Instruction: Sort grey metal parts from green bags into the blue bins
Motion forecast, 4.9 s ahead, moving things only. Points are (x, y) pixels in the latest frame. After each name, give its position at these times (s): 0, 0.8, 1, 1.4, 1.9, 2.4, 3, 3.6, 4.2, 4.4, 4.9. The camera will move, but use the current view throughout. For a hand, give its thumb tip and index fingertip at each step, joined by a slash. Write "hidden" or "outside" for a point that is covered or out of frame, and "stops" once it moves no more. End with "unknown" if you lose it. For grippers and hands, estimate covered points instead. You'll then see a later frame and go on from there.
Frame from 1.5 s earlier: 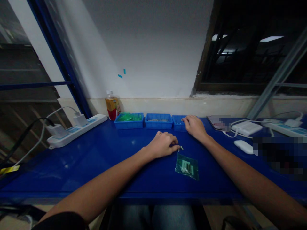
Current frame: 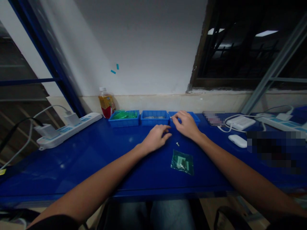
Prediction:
small green plastic bag: (182, 162) (182, 162) (182, 162) (184, 163) (166, 121) (163, 121) hidden hidden hidden hidden hidden
small silver screw: (177, 144) (164, 124) (165, 124) hidden hidden hidden hidden hidden hidden hidden hidden
grey metal sleeve: hidden hidden hidden hidden hidden hidden (157, 135) (157, 135) (157, 135) (156, 132) (151, 116)
left hand: (172, 134)/(172, 130) (164, 124)/(160, 125) (165, 122)/(160, 124) (188, 169)/(184, 153) (160, 124)/(163, 123) (160, 115)/(163, 123) unknown
right hand: (173, 118)/(173, 122) (167, 128)/(164, 127) (166, 128)/(165, 126) (179, 117)/(181, 120) (169, 112)/(168, 120) (167, 124)/(162, 123) (163, 127)/(162, 122) (159, 135)/(158, 129) (162, 136)/(161, 135) (159, 133)/(159, 132) (155, 137)/(155, 130)

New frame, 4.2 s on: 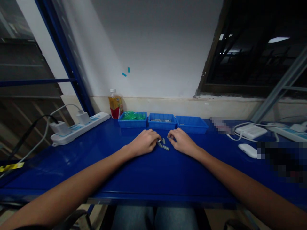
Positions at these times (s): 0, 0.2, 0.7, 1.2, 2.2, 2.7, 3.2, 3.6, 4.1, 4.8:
grey metal sleeve: (164, 141) (164, 135) (160, 120) hidden hidden hidden hidden hidden hidden hidden
grey metal sleeve: (166, 148) (166, 148) (166, 148) (165, 145) (165, 140) (167, 133) hidden hidden hidden hidden
grey metal sleeve: hidden hidden hidden hidden (158, 141) (158, 142) (158, 143) (166, 134) (160, 119) hidden
grey metal sleeve: hidden hidden hidden hidden (159, 146) (159, 146) (159, 146) (159, 144) (159, 141) (165, 121)
left hand: (157, 141)/(161, 141) (161, 139)/(164, 134) (161, 120)/(159, 122) (166, 138)/(170, 134) (162, 127)/(164, 122) (165, 136)/(166, 134) (162, 120)/(157, 121) (166, 138)/(168, 131) (160, 118)/(158, 118) (163, 122)/(164, 122)
right hand: (170, 140)/(168, 139) (167, 136)/(167, 136) (163, 140)/(164, 133) (167, 146)/(168, 147) (165, 143)/(163, 141) (169, 131)/(169, 131) (159, 148)/(160, 146) (167, 133)/(168, 133) (160, 143)/(159, 140) (169, 130)/(167, 134)

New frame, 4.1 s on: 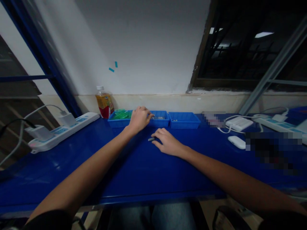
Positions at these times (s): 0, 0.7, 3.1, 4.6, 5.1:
blue plastic bin: (157, 119) (157, 119) (153, 119) (158, 112) (156, 114)
grey metal sleeve: (152, 139) (158, 118) hidden hidden hidden
left hand: (153, 115)/(150, 115) (156, 119)/(157, 119) unknown
right hand: (153, 141)/(153, 137) (162, 127)/(160, 131) (148, 128)/(147, 118) (163, 107)/(156, 105) (166, 109)/(166, 108)

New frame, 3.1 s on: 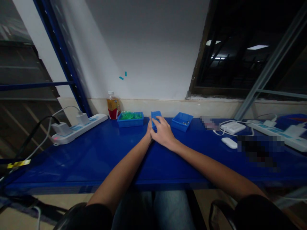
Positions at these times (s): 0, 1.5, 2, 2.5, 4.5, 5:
blue plastic bin: (156, 119) (160, 114) (158, 117) stops
blue plastic bin: (182, 121) (182, 121) (182, 121) (180, 121) (190, 108) (185, 117)
right hand: (152, 128)/(151, 119) (165, 110)/(159, 108) (167, 113)/(168, 112) (187, 122)/(188, 123) (195, 113)/(200, 109) (187, 119)/(187, 118)

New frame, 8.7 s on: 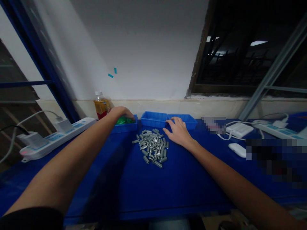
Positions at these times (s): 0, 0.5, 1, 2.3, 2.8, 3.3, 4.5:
bunch of green plastic bags: (124, 120) hidden hidden (151, 133) (152, 140) stops
right hand: (165, 129)/(166, 122) (164, 131)/(165, 124) (164, 131)/(165, 125) (171, 129)/(166, 125) (174, 126)/(166, 124) (171, 126)/(167, 125) (169, 127)/(167, 126)

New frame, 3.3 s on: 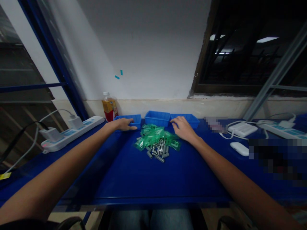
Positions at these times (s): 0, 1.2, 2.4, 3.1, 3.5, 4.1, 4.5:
left hand: (137, 128)/(133, 123) (141, 112)/(133, 115) (135, 123)/(131, 123) (155, 129)/(158, 123) (138, 124)/(139, 119) (144, 121)/(146, 115) (143, 124)/(146, 118)
right hand: (173, 124)/(170, 123) (171, 126)/(170, 125) (171, 126)/(170, 124) (161, 131)/(161, 126) (164, 122)/(166, 114) (166, 121)/(166, 117) (168, 126)/(167, 122)

